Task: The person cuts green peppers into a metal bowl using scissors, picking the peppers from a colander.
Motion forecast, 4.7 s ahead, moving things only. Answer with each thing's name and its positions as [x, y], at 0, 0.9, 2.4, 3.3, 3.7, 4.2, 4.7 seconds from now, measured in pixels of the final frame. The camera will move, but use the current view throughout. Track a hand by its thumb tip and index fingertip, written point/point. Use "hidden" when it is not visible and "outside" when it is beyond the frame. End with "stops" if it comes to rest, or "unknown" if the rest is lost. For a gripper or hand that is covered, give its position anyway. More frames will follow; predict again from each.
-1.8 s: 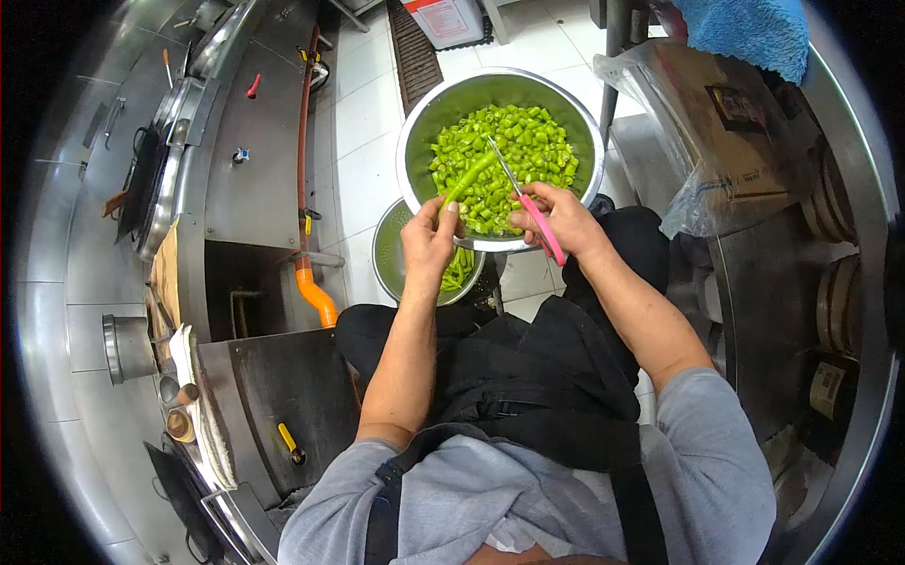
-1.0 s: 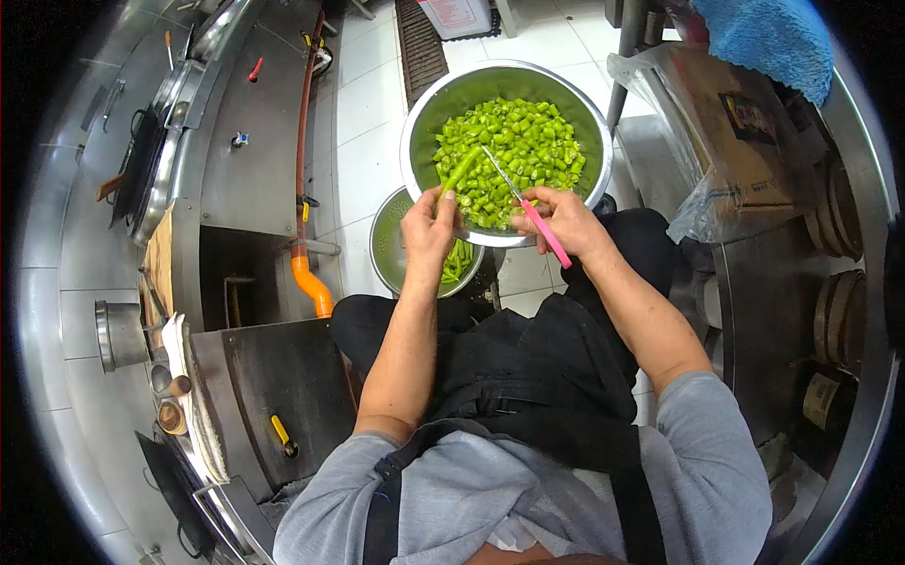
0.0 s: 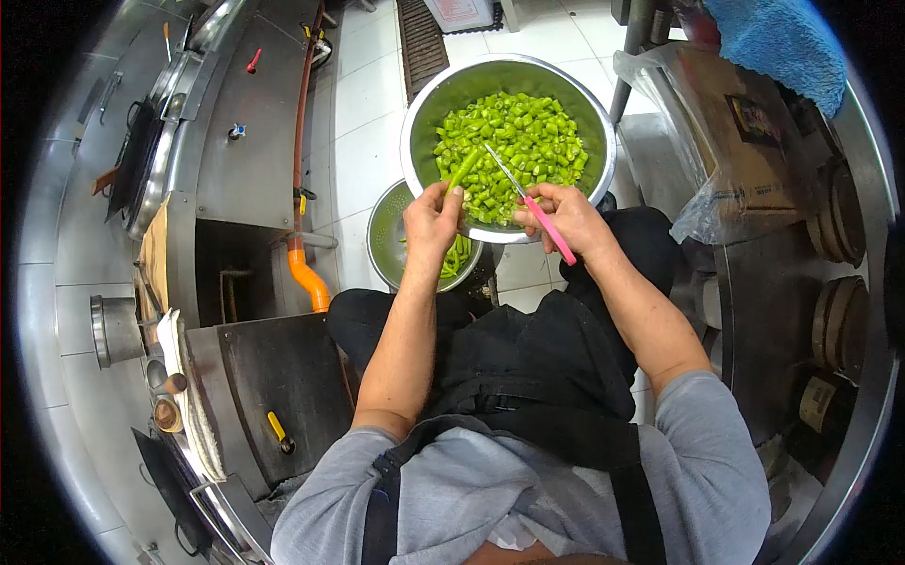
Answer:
pink-handled scissors: [530, 203] [528, 204] [530, 203] [529, 204] [526, 207] [553, 178] [555, 180]
green pepper: [462, 169] [485, 172] [482, 181] [479, 175] [494, 175] hidden hidden
left hand: [459, 189]/[453, 185] [484, 190]/[476, 183] [485, 188]/[485, 193] [479, 179]/[479, 184] [495, 186]/[492, 184] [421, 154]/[415, 154] [393, 217]/[389, 217]
right hand: [513, 218]/[522, 210] [513, 227]/[516, 201] [518, 217]/[520, 200] [515, 223]/[520, 208] [516, 224]/[519, 199] [536, 188]/[543, 177] [538, 168]/[540, 158]

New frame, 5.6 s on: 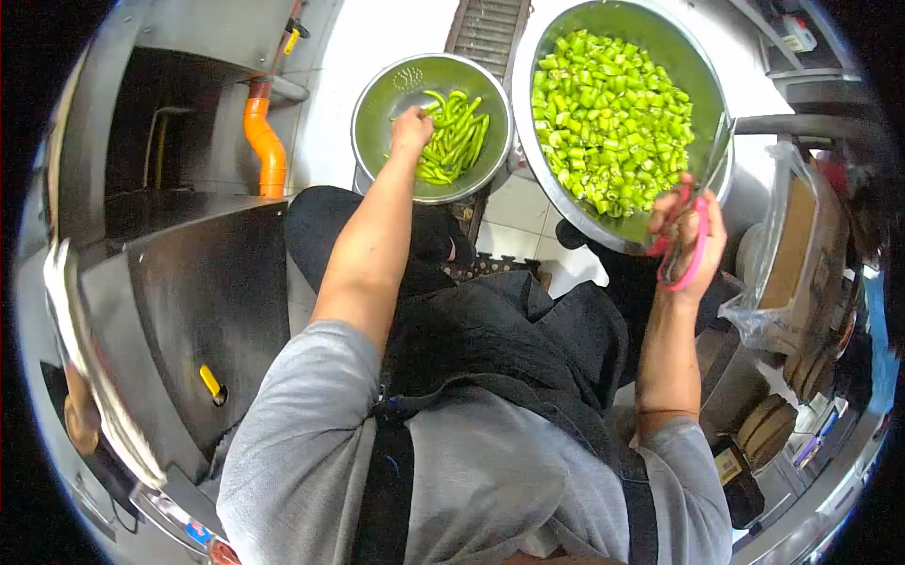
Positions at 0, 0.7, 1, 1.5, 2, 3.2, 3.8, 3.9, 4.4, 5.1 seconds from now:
pink-handled scissors: [696, 209] [623, 298] [626, 289] [622, 289] [611, 287] [616, 275] [617, 271] [619, 267] [616, 281] [644, 237]
green pepper: hidden [606, 253] [599, 215] [613, 241] [608, 223] [604, 212] [604, 212] [604, 209] [591, 209] hidden
left hand: [430, 118]/[424, 115] [584, 237]/[582, 219] [575, 195]/[565, 178] [599, 225]/[592, 217] [598, 210]/[591, 204] [589, 215]/[589, 201] [595, 220]/[593, 207] [594, 217]/[588, 204] [584, 217]/[576, 207] [610, 169]/[608, 147]
right hand: [691, 211]/[684, 178] [594, 317]/[612, 267] [604, 304]/[609, 273] [600, 300]/[607, 259] [585, 304]/[599, 260] [600, 287]/[600, 264] [599, 282]/[598, 252] [601, 279]/[604, 251] [599, 293]/[598, 270] [627, 248]/[632, 222]

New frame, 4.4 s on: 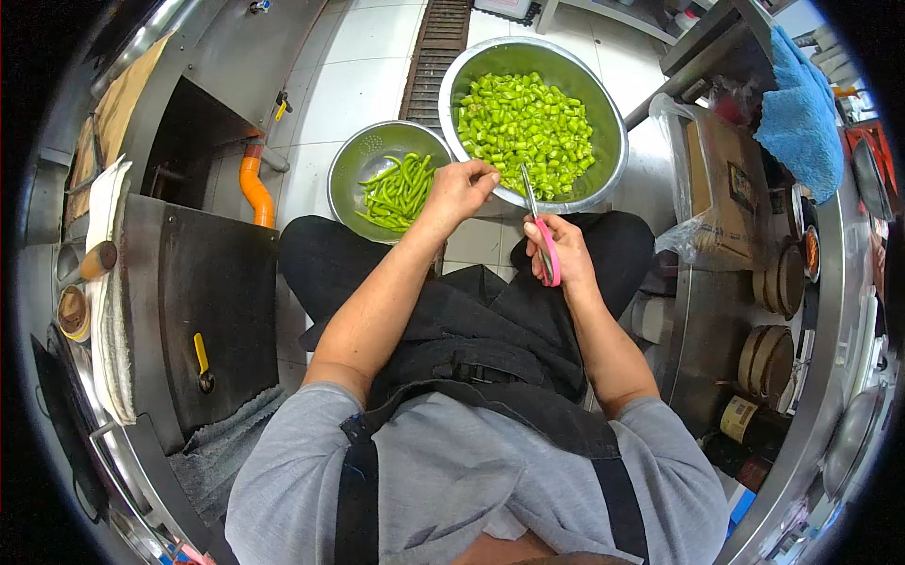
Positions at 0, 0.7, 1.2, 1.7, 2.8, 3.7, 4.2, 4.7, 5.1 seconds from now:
pink-handled scissors: [539, 223] [548, 182] [618, 164] [621, 141] [546, 209] [542, 203] [534, 204] [540, 208] [540, 216]
green pepper: hidden hidden hidden hidden [437, 133] [501, 176] [496, 177] [508, 182] [490, 162]
left hand: [498, 178]/[494, 178] [507, 141]/[504, 130] [378, 117]/[373, 116] [408, 195]/[402, 194] [414, 158]/[415, 153] [484, 191]/[477, 179] [494, 193]/[485, 177] [507, 194]/[498, 177] [485, 179]/[478, 163]
right hand: [526, 230]/[525, 224] [534, 188]/[539, 179] [601, 165]/[614, 149] [613, 134]/[622, 134] [527, 220]/[532, 191] [529, 211]/[530, 200] [522, 210]/[523, 198] [522, 215]/[530, 199] [523, 224]/[526, 207]

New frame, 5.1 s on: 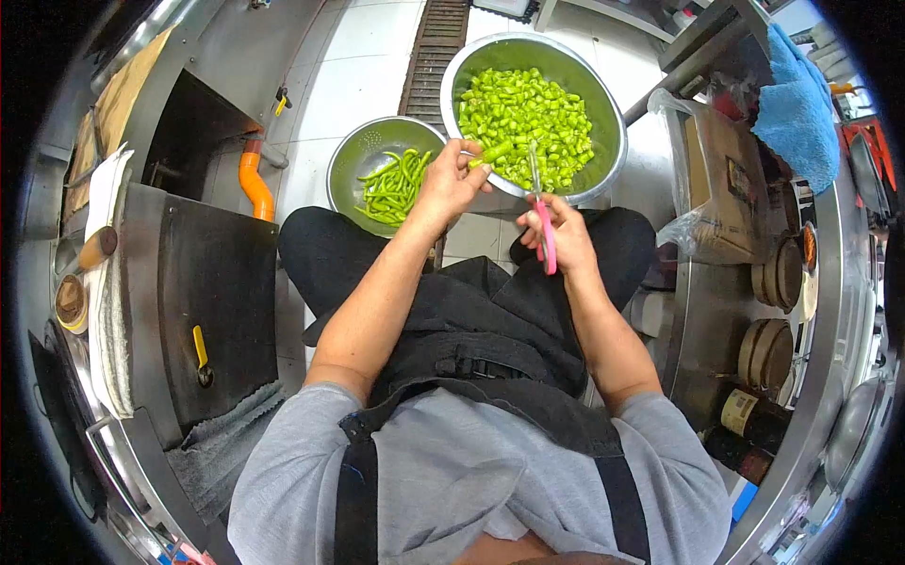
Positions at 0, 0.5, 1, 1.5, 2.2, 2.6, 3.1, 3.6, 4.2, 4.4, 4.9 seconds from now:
pink-handled scissors: [542, 208] [537, 202] [536, 199] [529, 210] [566, 173] [633, 167] [622, 147] [619, 150] [631, 179] [628, 168] [625, 155]
green pepper: [492, 154] [498, 158] [509, 160] [513, 169] hidden hidden hidden hidden hidden hidden hidden
left hand: [487, 170]/[480, 154] [488, 166]/[486, 152] [504, 168]/[499, 156] [508, 172]/[502, 161] [460, 105]/[453, 86] [367, 204]/[363, 201] [414, 213]/[410, 214] [412, 201]/[409, 205] [366, 184]/[362, 186] [381, 186]/[376, 186] [412, 172]/[391, 151]
right hand: [525, 215]/[528, 199] [521, 208]/[525, 199] [518, 205]/[521, 196] [512, 214]/[515, 198] [550, 175]/[554, 166] [619, 164]/[628, 153] [609, 145]/[621, 143] [606, 151]/[615, 140] [621, 173]/[627, 162] [621, 164]/[627, 155] [615, 149]/[631, 152]

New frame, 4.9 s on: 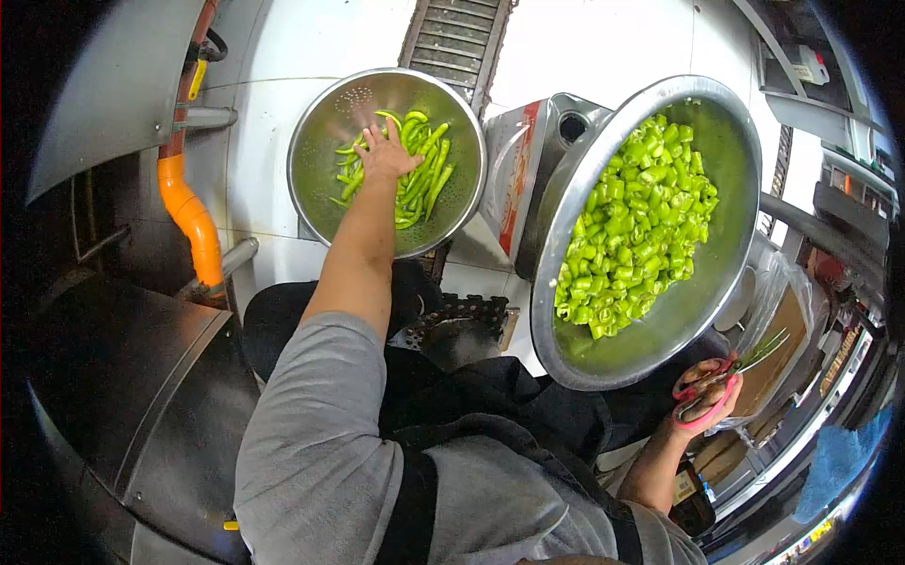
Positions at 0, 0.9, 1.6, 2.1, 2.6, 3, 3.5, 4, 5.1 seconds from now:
pink-handled scissors: [725, 377] [728, 376] [727, 389] [720, 408] [717, 407] [718, 411] [711, 406] [709, 401] [678, 420]
bunch of green peppers: [385, 158] [398, 164] [388, 161] [334, 158] [360, 272] [747, 307] [721, 286] stops
green pepper: hidden hidden hidden hidden hidden hidden [695, 391] [700, 360] [660, 498]
left hand: [418, 157]/[387, 118] [414, 177]/[401, 143] [401, 178]/[383, 142] [347, 187]/[324, 144] [377, 283]/[363, 159] [767, 320]/[795, 239] [732, 242]/[742, 175] [677, 345]/[660, 316] [596, 462]/[602, 412]
right hand: [722, 388]/[732, 353] [728, 386]/[734, 353] [727, 398]/[732, 362] [716, 412]/[730, 384] [711, 413]/[726, 386] [706, 420]/[725, 392] [700, 418]/[720, 385] [696, 414]/[716, 382] [661, 437]/[676, 402]

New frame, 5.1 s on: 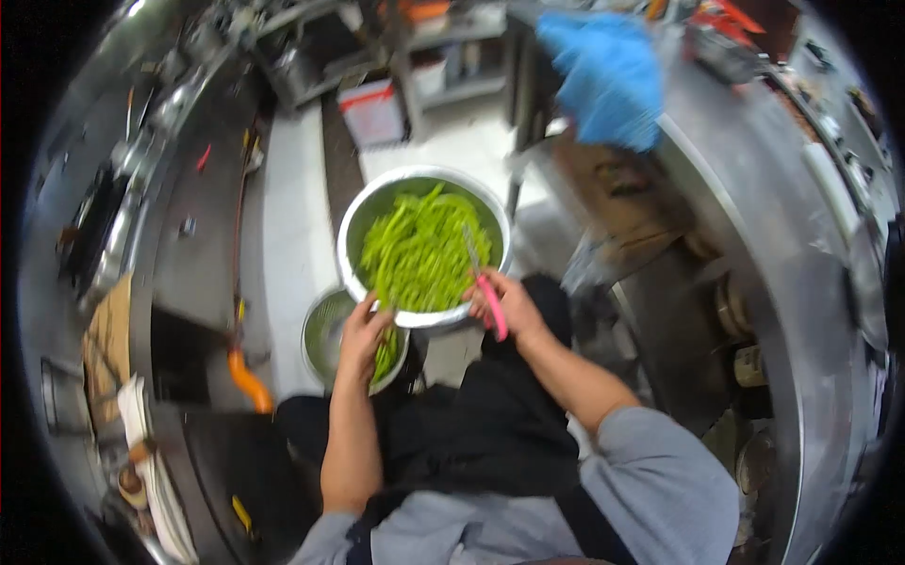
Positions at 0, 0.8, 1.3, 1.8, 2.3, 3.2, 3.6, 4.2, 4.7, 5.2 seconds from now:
pink-handled scissors: [484, 282] [467, 316] [465, 320] [459, 325] [457, 324] [458, 323] [456, 328] [455, 327] [459, 320] [464, 310]
green pepper: [385, 275] [434, 303] [440, 304] [424, 295] [420, 289] [430, 301] [422, 290] [419, 284] [423, 289] hidden
left hand: [390, 311]/[380, 293] [425, 327]/[423, 318] [432, 322]/[432, 312] [418, 310]/[415, 301] [415, 302]/[408, 301] [428, 314]/[424, 306] [417, 301]/[412, 296] [415, 293]/[410, 292] [421, 290]/[416, 287] [400, 250]/[403, 237]
right hand: [470, 295]/[470, 277] [457, 328]/[457, 315] [456, 329]/[454, 313] [449, 339]/[447, 320] [448, 341]/[447, 325] [449, 338]/[450, 322] [448, 344]/[446, 325] [448, 343]/[446, 324] [450, 334]/[452, 321] [455, 320]/[457, 308]

